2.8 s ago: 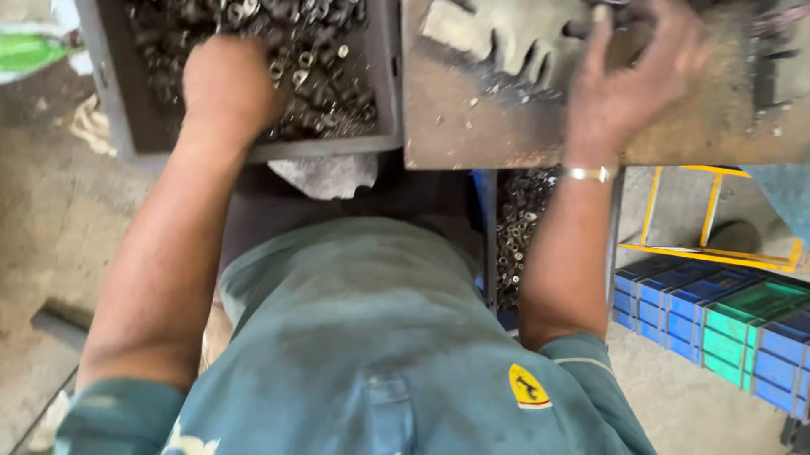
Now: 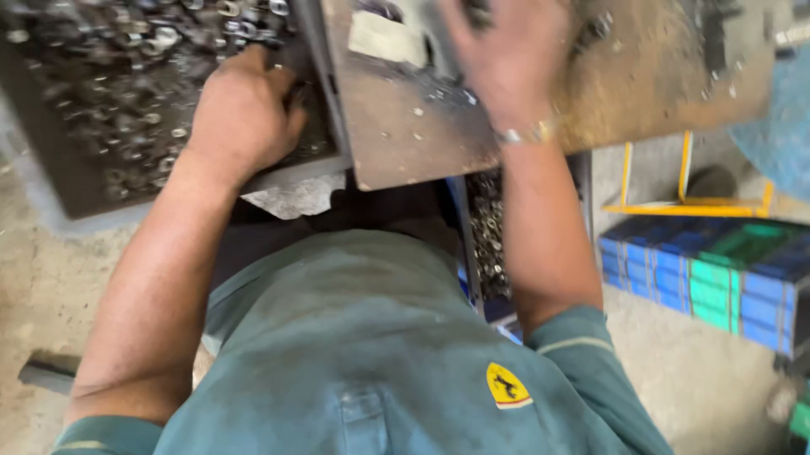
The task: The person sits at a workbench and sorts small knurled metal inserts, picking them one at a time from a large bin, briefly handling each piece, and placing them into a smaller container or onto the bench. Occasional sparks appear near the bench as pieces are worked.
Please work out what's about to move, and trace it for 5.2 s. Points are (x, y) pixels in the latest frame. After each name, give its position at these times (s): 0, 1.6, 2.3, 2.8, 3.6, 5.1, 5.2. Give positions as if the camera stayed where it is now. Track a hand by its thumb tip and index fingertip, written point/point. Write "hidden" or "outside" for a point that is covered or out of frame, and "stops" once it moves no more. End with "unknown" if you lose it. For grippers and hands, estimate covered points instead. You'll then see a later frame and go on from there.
small dark metal part with ring ends: hidden hidden (319, 129) (414, 71) (430, 45) hidden hidden
left hand: (299, 106)/(288, 81) (239, 104)/(240, 76) (260, 86)/(289, 81) (250, 110)/(271, 81) (198, 94)/(179, 85) (183, 120)/(174, 95) (179, 115)/(172, 97)

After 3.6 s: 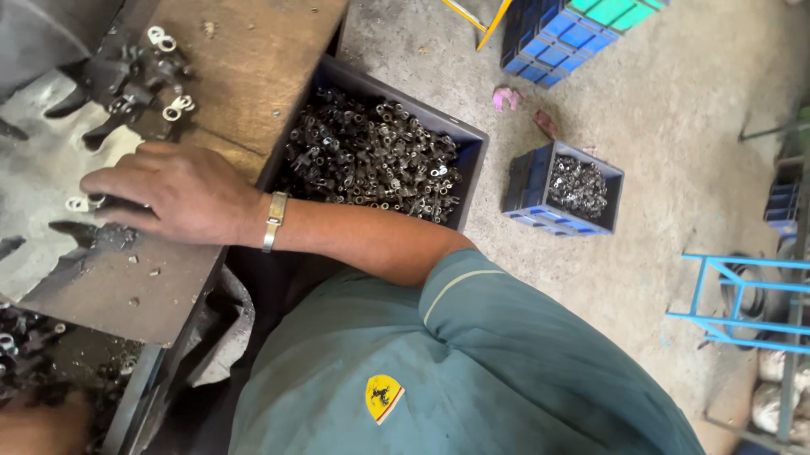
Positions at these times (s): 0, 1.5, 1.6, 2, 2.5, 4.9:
left hand: (79, 383)/(64, 393) (89, 411)/(65, 405) (87, 409)/(69, 405) (67, 414)/(55, 419) (87, 416)/(49, 406) (136, 359)/(125, 353)

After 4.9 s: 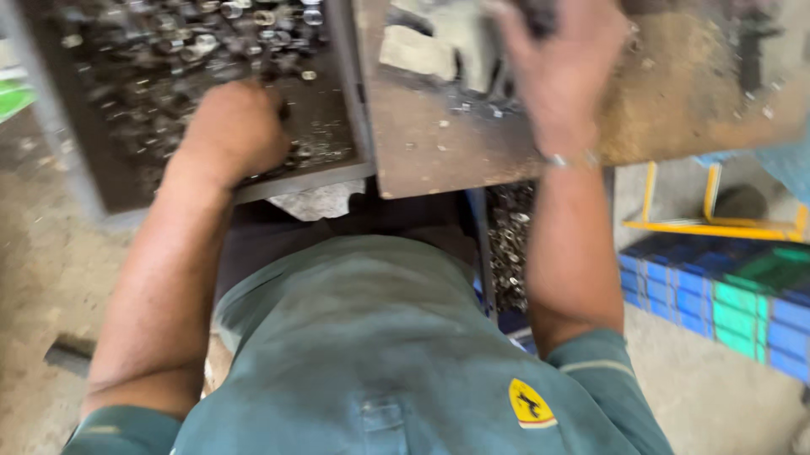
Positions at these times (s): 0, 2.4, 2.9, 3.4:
small dark metal part with ring ends: hidden hidden (419, 171) (499, 35)
left hand: (275, 132)/(272, 118) (163, 14)/outside (424, 171)/(425, 68) (293, 53)/outside

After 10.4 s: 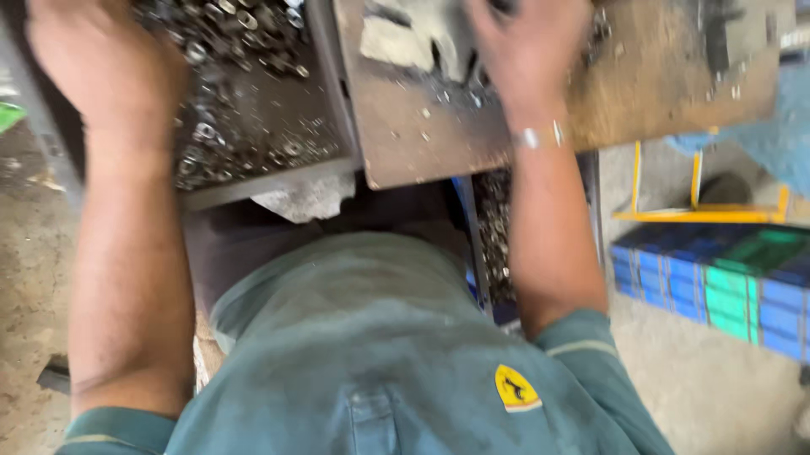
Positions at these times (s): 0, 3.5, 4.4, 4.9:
left hand: (141, 43)/(129, 15) outside (114, 66)/(104, 45) (114, 75)/(100, 45)
right hand: outside (525, 22)/(558, 16) unknown

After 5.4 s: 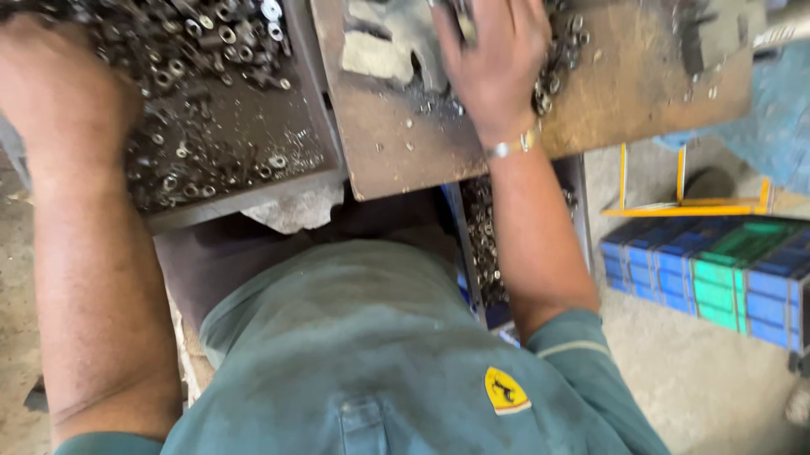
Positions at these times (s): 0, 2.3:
left hand: (87, 79)/(74, 60) (90, 24)/(85, 23)
right hand: (442, 6)/(467, 1) (479, 8)/outside

